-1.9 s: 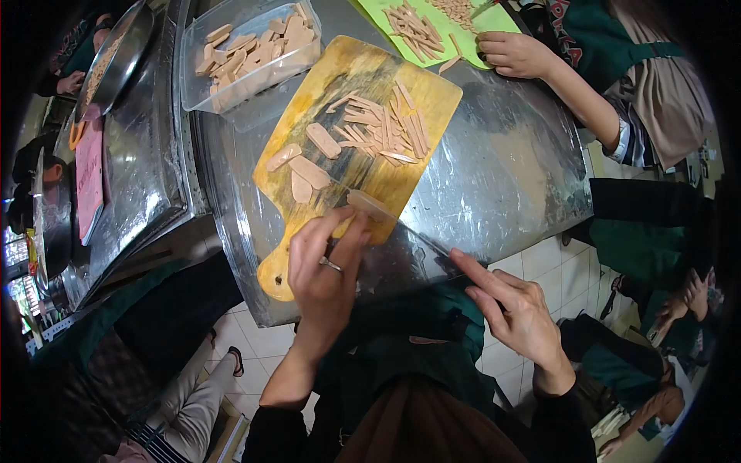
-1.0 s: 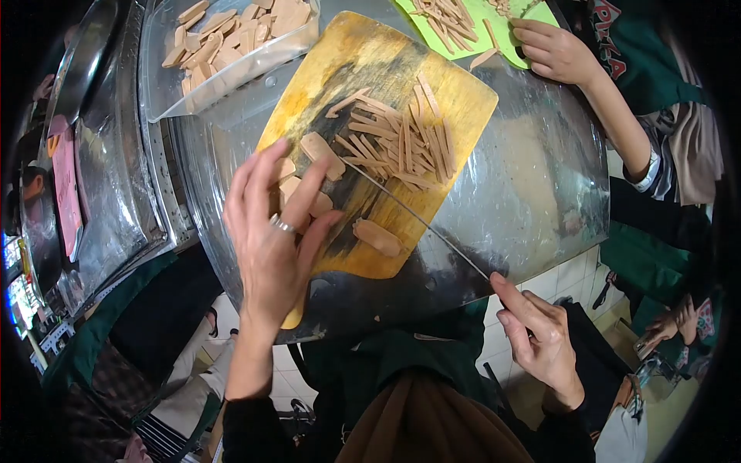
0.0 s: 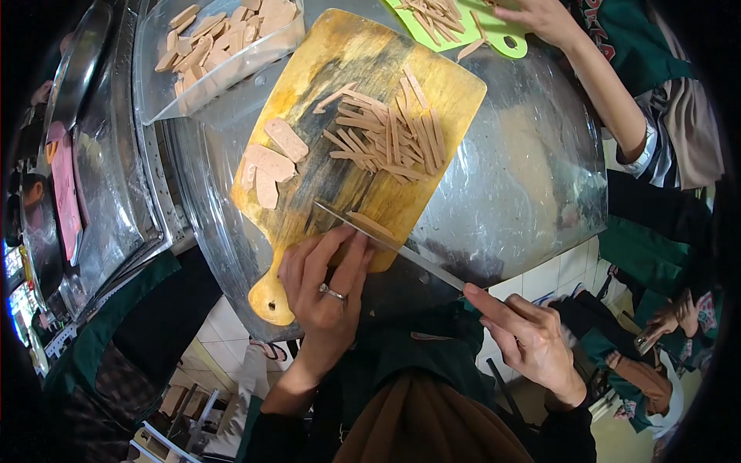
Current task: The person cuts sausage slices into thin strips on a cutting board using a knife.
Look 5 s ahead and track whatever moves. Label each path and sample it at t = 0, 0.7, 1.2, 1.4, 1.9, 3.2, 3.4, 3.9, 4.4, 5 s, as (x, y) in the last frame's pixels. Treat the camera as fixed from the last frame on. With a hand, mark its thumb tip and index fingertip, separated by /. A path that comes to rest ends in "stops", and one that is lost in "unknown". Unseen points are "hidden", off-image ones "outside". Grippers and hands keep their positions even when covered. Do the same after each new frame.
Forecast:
kitchen knife with black handle: (417, 258) (417, 269) (416, 272) (417, 275) (395, 256) (406, 266) (403, 267) (389, 232) (399, 254) (391, 253)
right hand: (487, 325)/(468, 287) (500, 336)/(463, 292) (502, 342)/(465, 297) (499, 346)/(466, 298) (482, 320)/(442, 267) (489, 333)/(453, 287) (489, 332)/(450, 284) (487, 292)/(448, 247) (477, 316)/(457, 272) (477, 310)/(442, 263)

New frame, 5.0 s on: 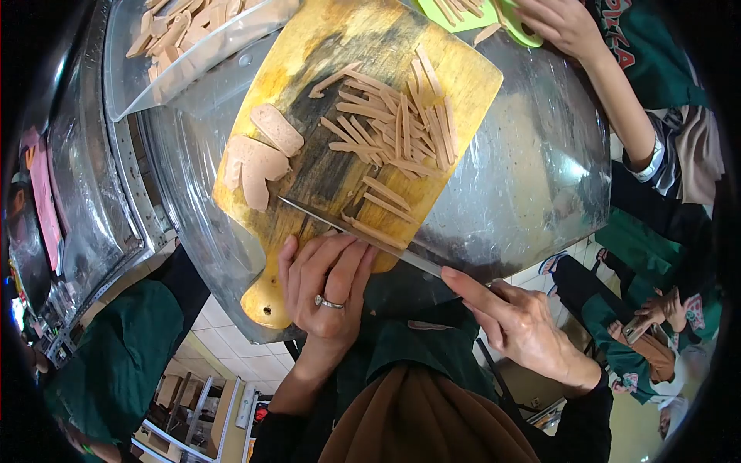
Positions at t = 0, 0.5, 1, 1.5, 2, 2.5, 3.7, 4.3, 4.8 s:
kitchen knife with black handle: (394, 251) (412, 224) (413, 261) (410, 260) (406, 258) (382, 226) (425, 267) (431, 213) (410, 249)
flat pink sausage slice: (255, 190) (255, 190) (255, 190) (255, 190) (255, 190) (255, 190) (255, 190) (255, 186) (303, 198)
left hand: (367, 247)/(358, 241) (365, 249)/(358, 240) (357, 258)/(359, 249) (356, 257)/(359, 244) (357, 259)/(359, 244) (356, 258)/(361, 245) (343, 274)/(345, 256) (240, 208)/(228, 175) (301, 224)/(287, 202)
right hand: (481, 309)/(451, 265) (483, 287)/(463, 247) (481, 320)/(465, 284) (476, 318)/(463, 283) (478, 319)/(458, 285) (465, 285)/(438, 248) (482, 316)/(472, 289) (491, 275)/(479, 237) (470, 302)/(459, 265)

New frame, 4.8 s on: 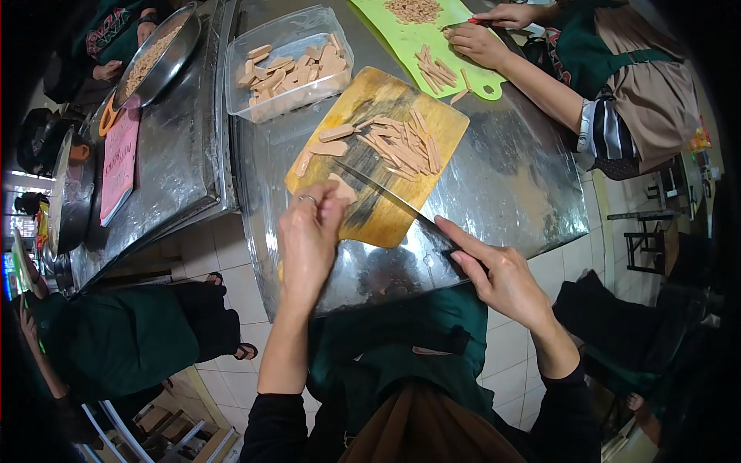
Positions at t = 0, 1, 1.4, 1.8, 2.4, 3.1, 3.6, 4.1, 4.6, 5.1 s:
kitchen knife with black handle: (408, 208) (432, 215) (420, 226) (422, 222) (413, 227) (401, 238) (404, 219) (407, 238) (399, 204) (401, 230)
flat pink sausage slice: (343, 189) (368, 206) (370, 206) (377, 206) (382, 208) (378, 214) stops
left hand: (339, 202)/(332, 188) (385, 244)/(379, 220) (367, 224)/(360, 215) (377, 223)/(371, 213) (371, 220)/(371, 205) (371, 232)/(370, 212) (373, 222)/(371, 205) (370, 228)/(368, 212) stops
right hand: (457, 258)/(441, 217) (475, 266)/(465, 227) (470, 279)/(455, 245) (470, 276)/(456, 235) (476, 283)/(453, 235) (475, 291)/(437, 238) (466, 264)/(443, 219) (477, 289)/(444, 238) (457, 254)/(436, 210) (462, 279)/(439, 232)

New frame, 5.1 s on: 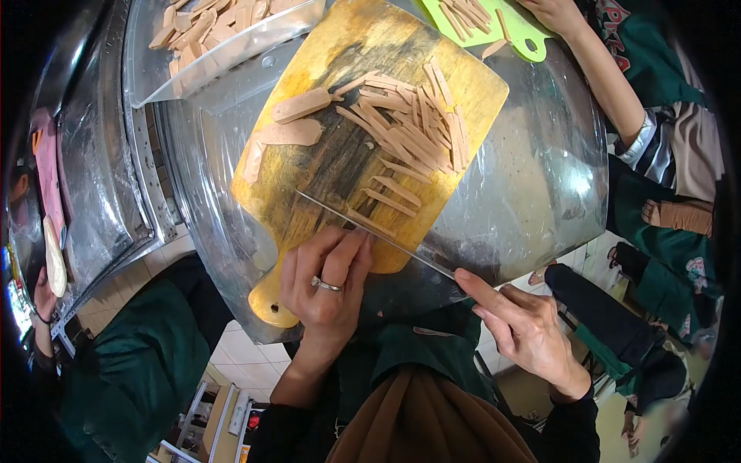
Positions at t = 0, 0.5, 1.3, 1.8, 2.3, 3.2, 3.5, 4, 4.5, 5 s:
kitchen knife with black handle: (405, 250) (375, 233) (432, 182) (415, 213) (412, 216) (392, 255) (389, 260) (365, 214) (378, 246) (344, 223)
narrow pink sausage slice: (254, 160) (254, 160) (253, 161) (277, 180) (308, 207) (345, 223) (340, 224) (340, 224) (337, 225) (333, 223)
left hand: (362, 238)/(357, 230) (361, 242)/(359, 231) (255, 182)/(240, 155) (329, 242)/(319, 225) (306, 211)/(292, 189) (338, 246)/(327, 229) stops
right hand: (477, 314)/(460, 270) (462, 296)/(434, 252) (490, 263)/(482, 218) (476, 280)/(463, 240) (477, 283)/(460, 243) (468, 326)/(440, 285) (471, 331)/(437, 286) (440, 287)/(417, 234) (460, 315)/(436, 267) (431, 286)/(397, 237)

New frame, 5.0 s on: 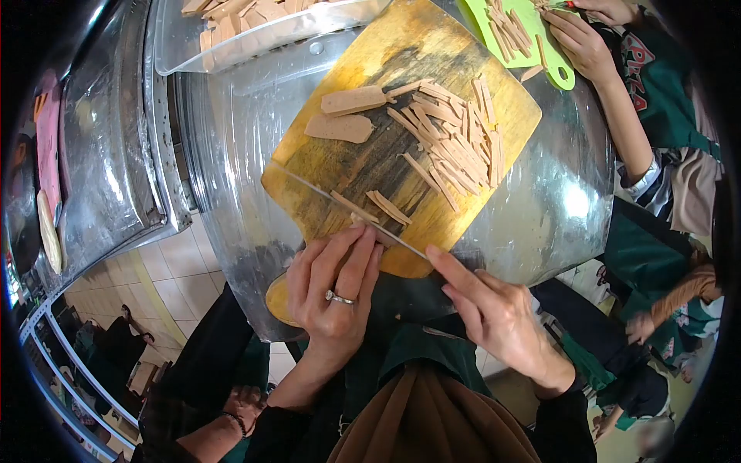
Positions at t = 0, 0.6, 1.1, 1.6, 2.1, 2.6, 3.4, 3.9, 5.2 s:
kitchen knife with black handle: (376, 227) (396, 246) (365, 219) (388, 261) (465, 198) (464, 227) (449, 232) (444, 257) (431, 254)
oval pink sausage slice: (339, 127) (339, 127) (339, 127) (339, 127) (342, 126) (364, 166) (374, 180) (380, 215) (382, 217)
left hand: (369, 248)/(366, 232) (366, 249)/(363, 234) (365, 249)/(363, 237) (289, 254)/(284, 241) (320, 144)/(311, 112) (370, 218)/(355, 203) (358, 203)/(348, 168) (385, 263)/(378, 227) (367, 250)/(380, 227)
right hand: (452, 294)/(433, 247) (462, 317)/(451, 274) (441, 289)/(421, 243) (453, 323)/(441, 286) (503, 282)/(504, 233) (495, 292)/(498, 248) (492, 290)/(491, 252) (484, 317)/(487, 284) (499, 323)/(482, 281)

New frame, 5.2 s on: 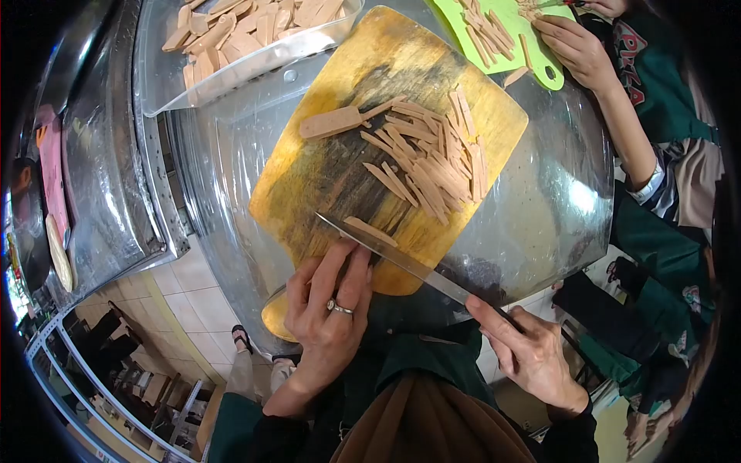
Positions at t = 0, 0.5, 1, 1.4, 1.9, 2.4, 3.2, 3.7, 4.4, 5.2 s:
kitchen knife with black handle: (419, 271) (381, 244) (402, 262) (398, 258) (399, 240) (386, 256) (384, 274) (452, 245) (454, 271) (436, 267)
thick pink sausage slice: (330, 123) (330, 123) (330, 123) (330, 123) (330, 123) (330, 123) (330, 123) (341, 125) (360, 253) (393, 263)
left hand: (355, 270)/(363, 249) (356, 270)/(365, 243) (353, 271)/(362, 246) (352, 272)/(361, 247) (351, 271)/(358, 249) (351, 273)/(358, 252) (249, 227)/(249, 199) (330, 146)/(311, 128) (359, 286)/(339, 266) (381, 284)/(383, 270)
right hand: (493, 337)/(468, 297) (465, 309)/(438, 263) (475, 327)/(458, 285) (472, 322)/(448, 284) (464, 306)/(448, 261) (461, 317)/(439, 278) (457, 322)/(436, 287) (496, 299)/(494, 260) (491, 321)/(491, 290) (486, 326)/(484, 294)

